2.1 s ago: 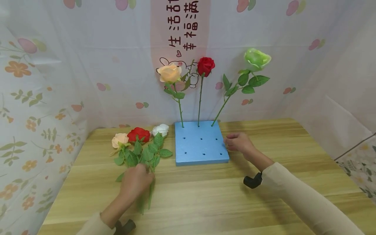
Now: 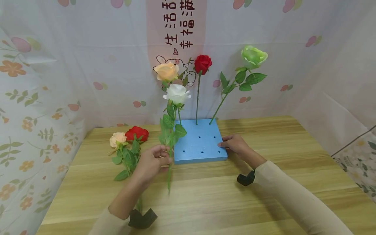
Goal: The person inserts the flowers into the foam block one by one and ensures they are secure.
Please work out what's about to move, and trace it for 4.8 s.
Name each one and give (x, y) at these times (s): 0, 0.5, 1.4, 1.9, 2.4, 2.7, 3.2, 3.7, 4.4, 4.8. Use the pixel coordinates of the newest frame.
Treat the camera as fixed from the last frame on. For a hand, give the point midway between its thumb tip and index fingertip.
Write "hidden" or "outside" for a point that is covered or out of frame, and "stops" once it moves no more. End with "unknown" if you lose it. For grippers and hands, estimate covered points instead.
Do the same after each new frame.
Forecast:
white artificial rose: (173, 129) (189, 119) (213, 103) (218, 100) (224, 101) (223, 103) (222, 104) (221, 103) stops
left hand: (173, 155) (191, 144) (214, 125) (218, 121) (222, 120) (221, 120) (221, 121) (220, 121) stops

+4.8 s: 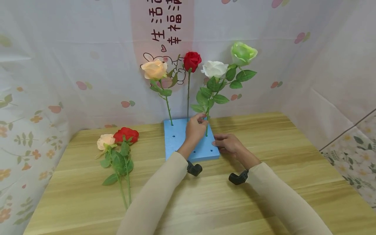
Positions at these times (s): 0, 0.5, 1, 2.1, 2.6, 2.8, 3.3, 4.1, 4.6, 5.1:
open red artificial rose: (127, 162) (127, 162) (127, 162) (127, 162) (127, 162) (127, 162) (125, 164) (121, 158) (124, 143) (137, 124)
left hand: (209, 118) (203, 121) (191, 127) (135, 146) (123, 154) (125, 160) (124, 170) (120, 156) (127, 144) (143, 130)

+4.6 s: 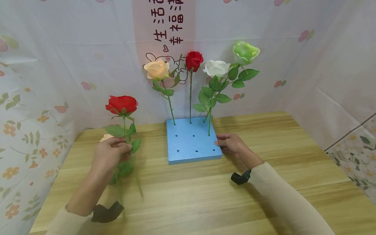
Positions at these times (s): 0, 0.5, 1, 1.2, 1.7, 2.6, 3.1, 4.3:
open red artificial rose: (128, 142) (140, 123) (162, 110) (171, 106) (177, 100) (185, 101) (186, 101) (189, 101)
left hand: (130, 143) (146, 129) (167, 117) (175, 112) (181, 105) (187, 105) (188, 104) (191, 108)

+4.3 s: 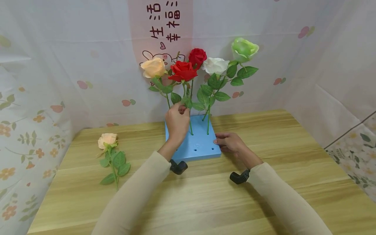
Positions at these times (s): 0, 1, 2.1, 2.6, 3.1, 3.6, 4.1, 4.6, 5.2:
peach artificial rose: (112, 165) (112, 165) (112, 165) (112, 165) (112, 165) (112, 165) (113, 167) (114, 161) (114, 142)
left hand: (189, 107) (180, 107) (130, 140) (108, 148) (106, 159) (114, 164) (112, 164) (111, 158) (110, 140)

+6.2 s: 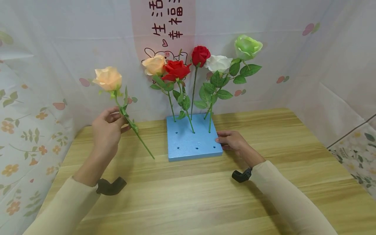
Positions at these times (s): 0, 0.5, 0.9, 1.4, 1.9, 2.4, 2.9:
peach artificial rose: (124, 113) (134, 99) (140, 96) (147, 97) (154, 98) (164, 98) (164, 97)
left hand: (126, 113) (137, 100) (143, 97) (149, 99) (155, 100) (163, 102) (165, 102)

